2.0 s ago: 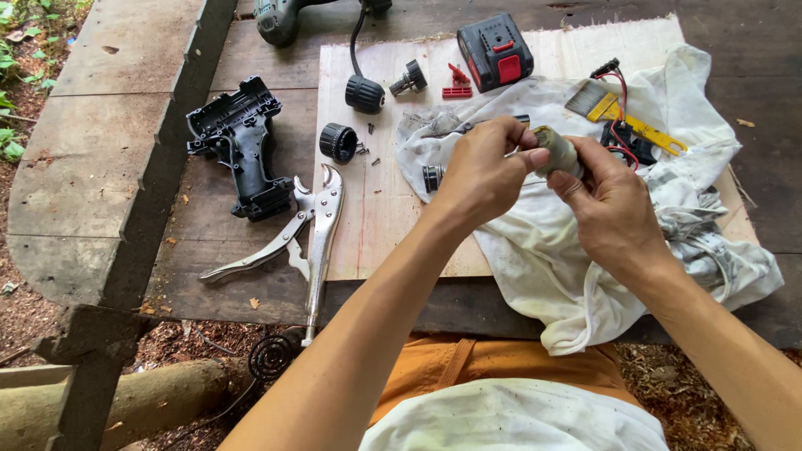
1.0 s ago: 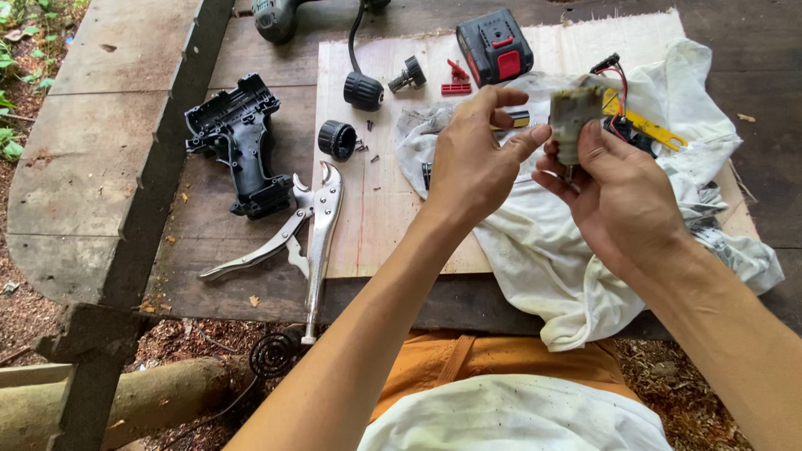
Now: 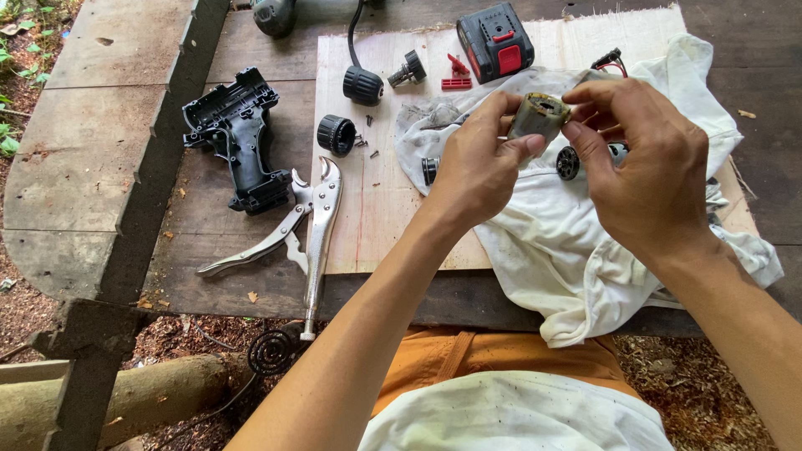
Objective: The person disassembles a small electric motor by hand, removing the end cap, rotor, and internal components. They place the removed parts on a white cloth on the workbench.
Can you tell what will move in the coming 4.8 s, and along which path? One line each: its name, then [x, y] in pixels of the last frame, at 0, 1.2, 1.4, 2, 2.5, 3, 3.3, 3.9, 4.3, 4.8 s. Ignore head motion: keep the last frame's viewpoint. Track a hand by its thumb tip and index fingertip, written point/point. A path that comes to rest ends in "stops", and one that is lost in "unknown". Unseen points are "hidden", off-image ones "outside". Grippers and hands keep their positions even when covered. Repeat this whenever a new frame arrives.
pale cylindrical gearbox housing with metal shaft: [535, 121] [532, 123] [537, 123] [543, 126] [538, 127] [541, 145] [549, 138] [559, 136] [564, 135] [574, 131]
left hand: [545, 135]/[532, 109] [523, 149]/[533, 103] [522, 153]/[533, 104] [525, 158]/[543, 102] [520, 159]/[537, 107] [542, 154]/[532, 118] [559, 158]/[528, 100] [565, 157]/[537, 85] [567, 147]/[553, 77] [565, 153]/[569, 73]
right hand: [574, 126]/[580, 108] [563, 137]/[573, 122] [562, 129]/[570, 120] [583, 119]/[583, 112] [570, 128]/[563, 115] [592, 118]/[582, 105] [601, 97]/[565, 102] [607, 99]/[563, 102] [615, 105]/[560, 108] [596, 110]/[539, 101]

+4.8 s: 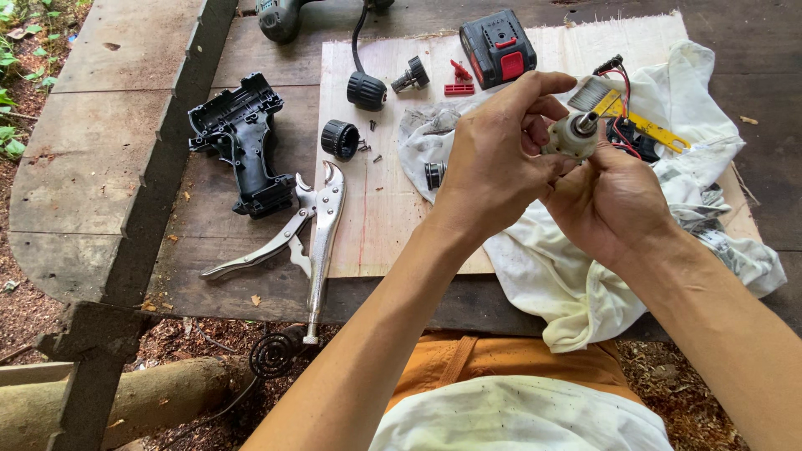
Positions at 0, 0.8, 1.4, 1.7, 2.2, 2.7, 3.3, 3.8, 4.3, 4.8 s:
pale cylindrical gearbox housing with metal shaft: [574, 137] [570, 137] [600, 132] [603, 125] [591, 128] [588, 124] [565, 131] [529, 140] [521, 149] [526, 154]
left hand: [565, 158]/[570, 80] [560, 162]/[568, 83] [469, 145]/[470, 108] [507, 215]/[517, 214] [504, 201]/[509, 211] [530, 174]/[522, 152] [582, 150]/[561, 105] [544, 156]/[523, 113] [536, 165]/[518, 125] [538, 173]/[522, 134]
right hand: [596, 116]/[539, 106] [604, 117]/[550, 111] [609, 126]/[573, 114] [616, 113]/[575, 113] [601, 118]/[564, 109] [594, 118]/[561, 99] [593, 110]/[550, 117] [541, 181]/[549, 154] [528, 217]/[529, 203] [525, 214]/[545, 205]

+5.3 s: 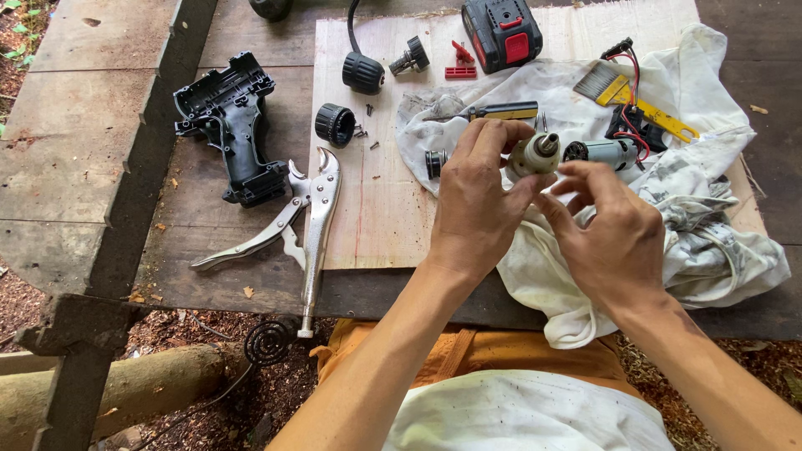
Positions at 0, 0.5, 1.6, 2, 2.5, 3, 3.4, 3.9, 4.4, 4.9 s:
pale cylindrical gearbox housing with metal shaft: [535, 155] [538, 149] [548, 133] [557, 139] [568, 144] [564, 123] [552, 127] [552, 123] [539, 116] [539, 123]
left hand: [545, 175]/[527, 130] [536, 154]/[529, 136] [525, 132]/[524, 113] [547, 116]/[515, 132] [555, 121]/[531, 136] [482, 150]/[493, 149] [495, 173]/[500, 166] [537, 111]/[537, 107] [502, 110]/[535, 116] [517, 116]/[526, 124]
right hand: [536, 197]/[562, 170] [529, 183]/[547, 134] [562, 142]/[549, 139] [602, 120]/[546, 147] [610, 121]/[556, 146] [597, 106]/[589, 135] [553, 121]/[583, 123] [582, 115]/[567, 129] [586, 120]/[596, 106] [566, 121]/[588, 115]

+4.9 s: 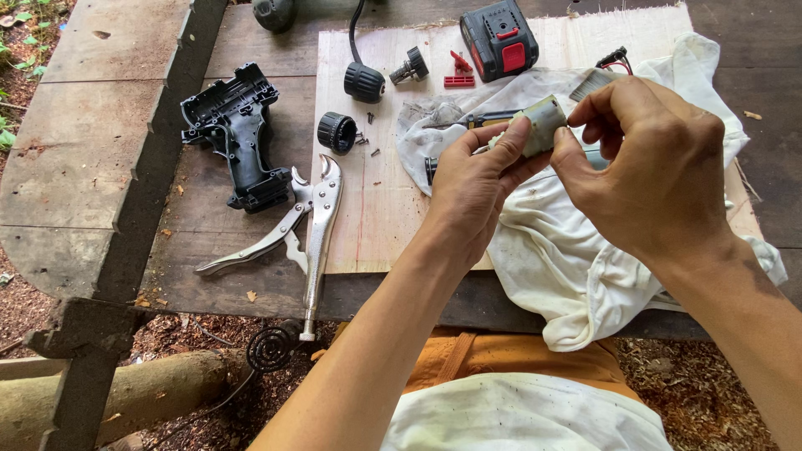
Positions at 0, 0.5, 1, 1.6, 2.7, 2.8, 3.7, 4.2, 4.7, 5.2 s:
pale cylindrical gearbox housing with metal shaft: [535, 128] [541, 127] [516, 129] [524, 129] [530, 129] [525, 127] [522, 118] [522, 111] stops
left hand: [514, 120]/[523, 128] [542, 125]/[543, 124] [505, 120]/[520, 130] [535, 123]/[532, 131] [505, 103]/[531, 125] [501, 103]/[531, 125] [496, 97]/[518, 112] [483, 92]/[525, 109] [477, 93]/[531, 109] [482, 90]/[532, 106]
right hand: [560, 126]/[582, 119] [568, 135]/[593, 126] [560, 116]/[566, 110] [556, 118]/[581, 121] [562, 135]/[563, 122] [558, 134]/[562, 122] [547, 107]/[562, 90] [564, 100]/[565, 93] [559, 90]/[558, 76] [562, 98]/[558, 81]

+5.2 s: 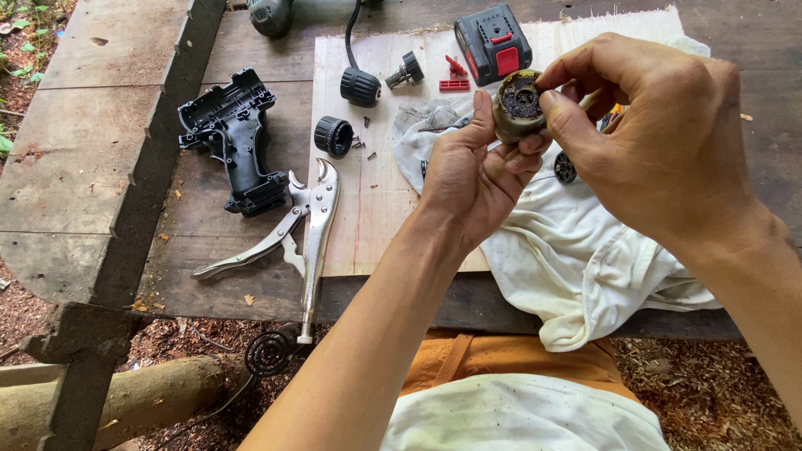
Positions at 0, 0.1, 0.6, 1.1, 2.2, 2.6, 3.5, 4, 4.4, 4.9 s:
pale cylindrical gearbox housing with metal shaft: [519, 106] [520, 106] [516, 102] [519, 109] [540, 91] [545, 92] [562, 79] [569, 88] [566, 80] [568, 88]
left hand: [477, 88]/[526, 103] [475, 89]/[524, 102] [479, 80]/[523, 99] [487, 88]/[526, 108] [490, 74]/[541, 92] [496, 74]/[546, 96] [512, 70]/[556, 82] [548, 74]/[587, 110] [548, 77]/[594, 113] [540, 85]/[583, 110]
right hand: [554, 93]/[550, 76] [557, 94]/[553, 76] [548, 110]/[545, 98] [548, 123]/[561, 106] [562, 83]/[588, 46] [544, 99]/[573, 40] [554, 104]/[603, 40] [567, 105]/[596, 30] [562, 95]/[576, 41] [562, 110]/[599, 42]

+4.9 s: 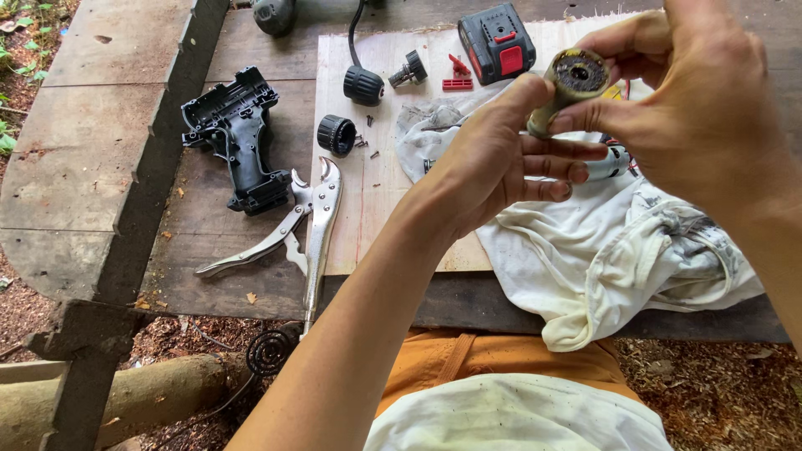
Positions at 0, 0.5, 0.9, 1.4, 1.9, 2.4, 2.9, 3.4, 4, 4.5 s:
pale cylindrical gearbox housing with metal shaft: [570, 86] [509, 132] [494, 144] [484, 158] [493, 157] [507, 143] [497, 137] stops
black and yellow screwdriver: hidden [491, 119] [491, 119] [491, 119] [491, 119] [488, 121] [556, 112] [588, 191] [582, 193] [575, 196]
left hand: [542, 83]/[585, 109] [484, 129]/[519, 149] [478, 148]/[501, 165] [471, 154]/[490, 172] [474, 153]/[499, 172] [489, 161]/[499, 136] [472, 133]/[494, 139] [464, 130]/[498, 134] [471, 127]/[500, 132] [477, 120]/[498, 135]
right hand: [564, 108]/[601, 40] [575, 121]/[576, 103] [523, 196]/[528, 191] [527, 202]/[548, 174] [555, 168]/[550, 168] [526, 127]/[503, 107] [586, 122]/[577, 157] [616, 186]/[595, 226] [616, 174]/[554, 204] [609, 191]/[574, 221]

